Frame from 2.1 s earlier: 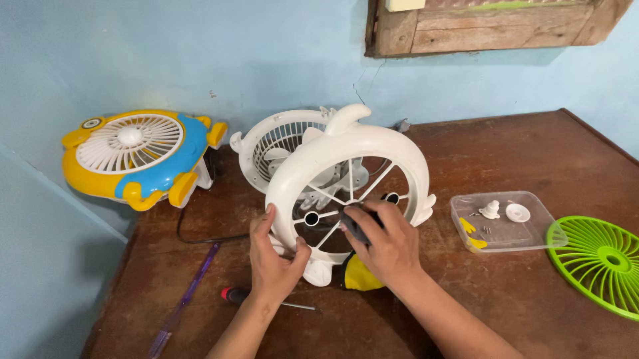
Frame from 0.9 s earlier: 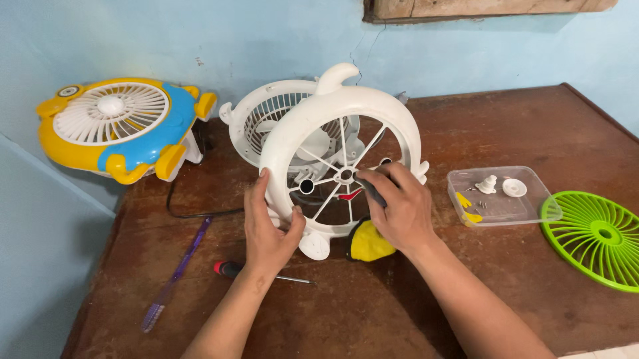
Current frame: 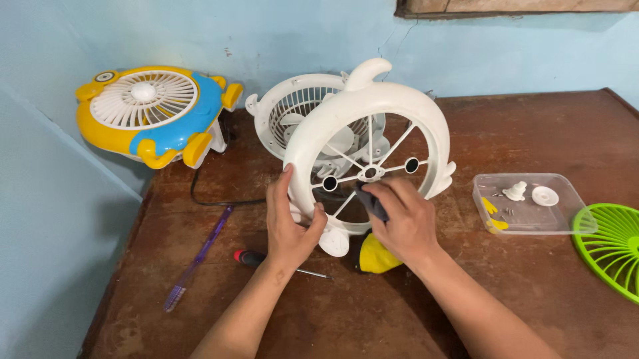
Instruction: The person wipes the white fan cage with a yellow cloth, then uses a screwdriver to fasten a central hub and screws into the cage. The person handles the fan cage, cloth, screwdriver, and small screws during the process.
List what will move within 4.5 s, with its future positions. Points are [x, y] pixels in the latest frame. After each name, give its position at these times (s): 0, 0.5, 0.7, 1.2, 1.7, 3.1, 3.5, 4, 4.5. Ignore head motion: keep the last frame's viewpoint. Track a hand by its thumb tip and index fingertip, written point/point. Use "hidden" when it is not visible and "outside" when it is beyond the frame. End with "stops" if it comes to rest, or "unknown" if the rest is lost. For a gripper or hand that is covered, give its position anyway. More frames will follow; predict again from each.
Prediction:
white round fan cage with cartoon face: [367, 162] [372, 166] [370, 164] [386, 178] [380, 174] [368, 161] [375, 163] [376, 164] [369, 165]
yellow and dark gray cloth: [376, 247] [389, 241] [382, 246] [357, 272] [375, 284] [383, 286] [423, 280] [425, 272] [409, 277]
left hand: [317, 207]/[287, 166] [316, 208]/[290, 168] [317, 208]/[291, 169] [316, 212]/[297, 174] [317, 210]/[294, 174] [318, 206]/[292, 170] [326, 209]/[299, 172] [322, 209]/[296, 175] [313, 205]/[290, 177]
right hand: [367, 199]/[369, 187] [387, 188]/[387, 174] [371, 201]/[374, 185] [331, 229]/[331, 214] [347, 241]/[338, 221] [352, 246]/[339, 222] [396, 230]/[393, 219] [409, 217]/[395, 213] [379, 234]/[370, 218]

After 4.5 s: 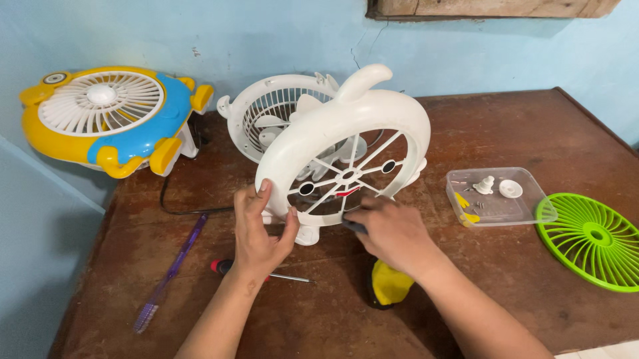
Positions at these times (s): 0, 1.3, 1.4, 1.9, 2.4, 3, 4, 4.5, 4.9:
white round fan cage with cartoon face: [345, 165] [341, 157] [340, 157] [338, 156] [336, 152] [348, 157] [362, 167] [332, 153] [339, 162]
yellow and dark gray cloth: [389, 274] [370, 278] [370, 280] [378, 275] [383, 272] [360, 270] [333, 261] [339, 271] [286, 257]
left hand: [290, 208]/[265, 180] [295, 208]/[265, 178] [294, 208]/[264, 178] [293, 209]/[263, 177] [294, 206]/[261, 174] [292, 206]/[260, 162] [291, 207]/[270, 172] [268, 195]/[246, 161] [273, 195]/[254, 157]
right hand: [358, 233]/[349, 217] [336, 230]/[328, 216] [332, 231]/[325, 217] [341, 226]/[344, 212] [351, 223]/[352, 210] [323, 227]/[316, 210] [318, 214]/[306, 192] [315, 216]/[311, 196] [282, 198]/[278, 183]

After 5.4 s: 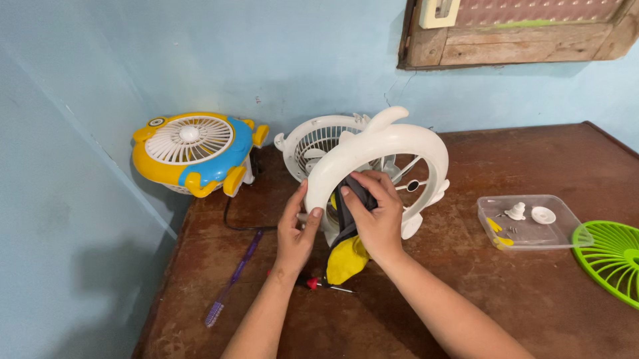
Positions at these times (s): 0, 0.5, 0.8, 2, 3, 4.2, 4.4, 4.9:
white round fan cage with cartoon face: [379, 179] [378, 180] [379, 186] [370, 183] stops
yellow and dark gray cloth: [347, 242] [341, 252] [342, 264] [360, 275] [366, 282] [357, 275] [360, 276] [363, 275]
right hand: [345, 190]/[350, 171] [342, 199]/[339, 183] [333, 213]/[330, 196] [336, 228]/[329, 206] [341, 239]/[332, 224] [335, 233]/[324, 215] stops

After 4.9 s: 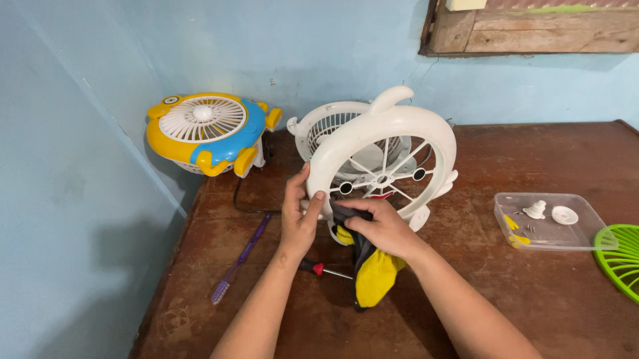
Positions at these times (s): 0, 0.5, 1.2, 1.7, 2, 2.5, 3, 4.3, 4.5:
yellow and dark gray cloth: [372, 263] [369, 266] [376, 269] [377, 266] [361, 265] [363, 267] [365, 270] [367, 271] [360, 268]
right hand: [347, 223]/[334, 205] [347, 225]/[334, 202] [350, 228]/[342, 212] [351, 227]/[343, 213] [345, 221]/[335, 196] [347, 226]/[336, 198] [347, 228]/[332, 187] [345, 226]/[342, 212] [341, 223]/[333, 197]

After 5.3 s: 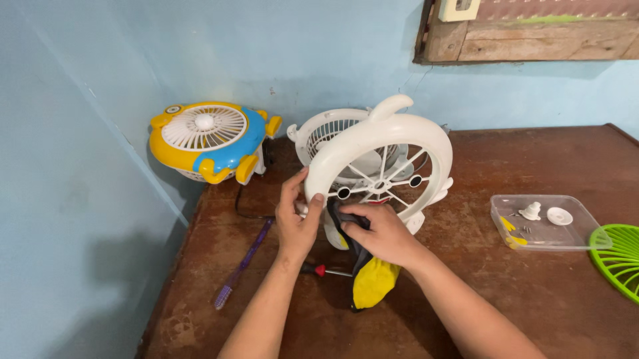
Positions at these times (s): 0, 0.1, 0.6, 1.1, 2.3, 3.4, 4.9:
white round fan cage with cartoon face: [379, 176] [380, 178] [391, 165] [415, 166] [406, 186] [386, 170] [389, 164]
yellow and dark gray cloth: [370, 268] [374, 259] [368, 236] [370, 241] [378, 274] [400, 279] [440, 276]
left hand: [319, 196]/[305, 171] [321, 193]/[306, 172] [335, 199]/[329, 173] [350, 209]/[348, 191] [338, 203]/[337, 181] [331, 207]/[330, 198] [349, 212]/[349, 197]
right hand: [343, 226]/[339, 208] [356, 218]/[349, 205] [385, 178]/[385, 162] [354, 194]/[379, 179] [363, 228]/[357, 219] [384, 232]/[383, 220] [397, 237]/[396, 213]

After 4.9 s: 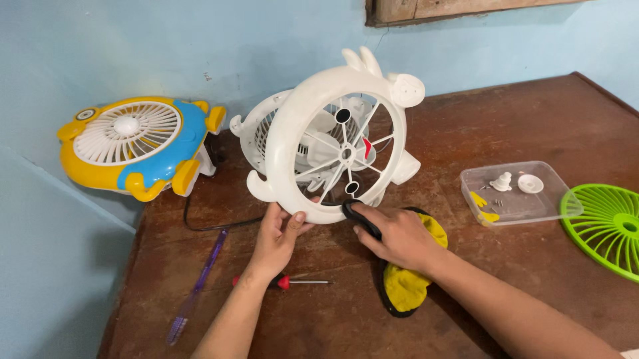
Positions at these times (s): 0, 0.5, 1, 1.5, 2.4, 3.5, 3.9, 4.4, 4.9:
white round fan cage with cartoon face: [340, 149] [348, 149] [347, 148] [349, 149] [356, 147] [345, 148] [338, 162] [348, 160] [363, 163]
yellow and dark gray cloth: [407, 270] [415, 268] [414, 266] [412, 266] [425, 249] [399, 257] [403, 263] [410, 271] [409, 267]
left hand: [302, 212]/[302, 192] [305, 214]/[304, 193] [305, 214]/[305, 195] [312, 219]/[311, 206] [325, 227]/[318, 218] [322, 232]/[326, 224] [297, 212]/[285, 181] [319, 222]/[312, 201] [328, 229]/[325, 212]
right hand: [359, 232]/[354, 205] [363, 233]/[357, 208] [365, 231]/[356, 205] [365, 227]/[357, 205] [389, 207]/[384, 189] [349, 233]/[368, 207] [363, 239]/[362, 219] [356, 240]/[352, 220] [358, 239]/[350, 216]

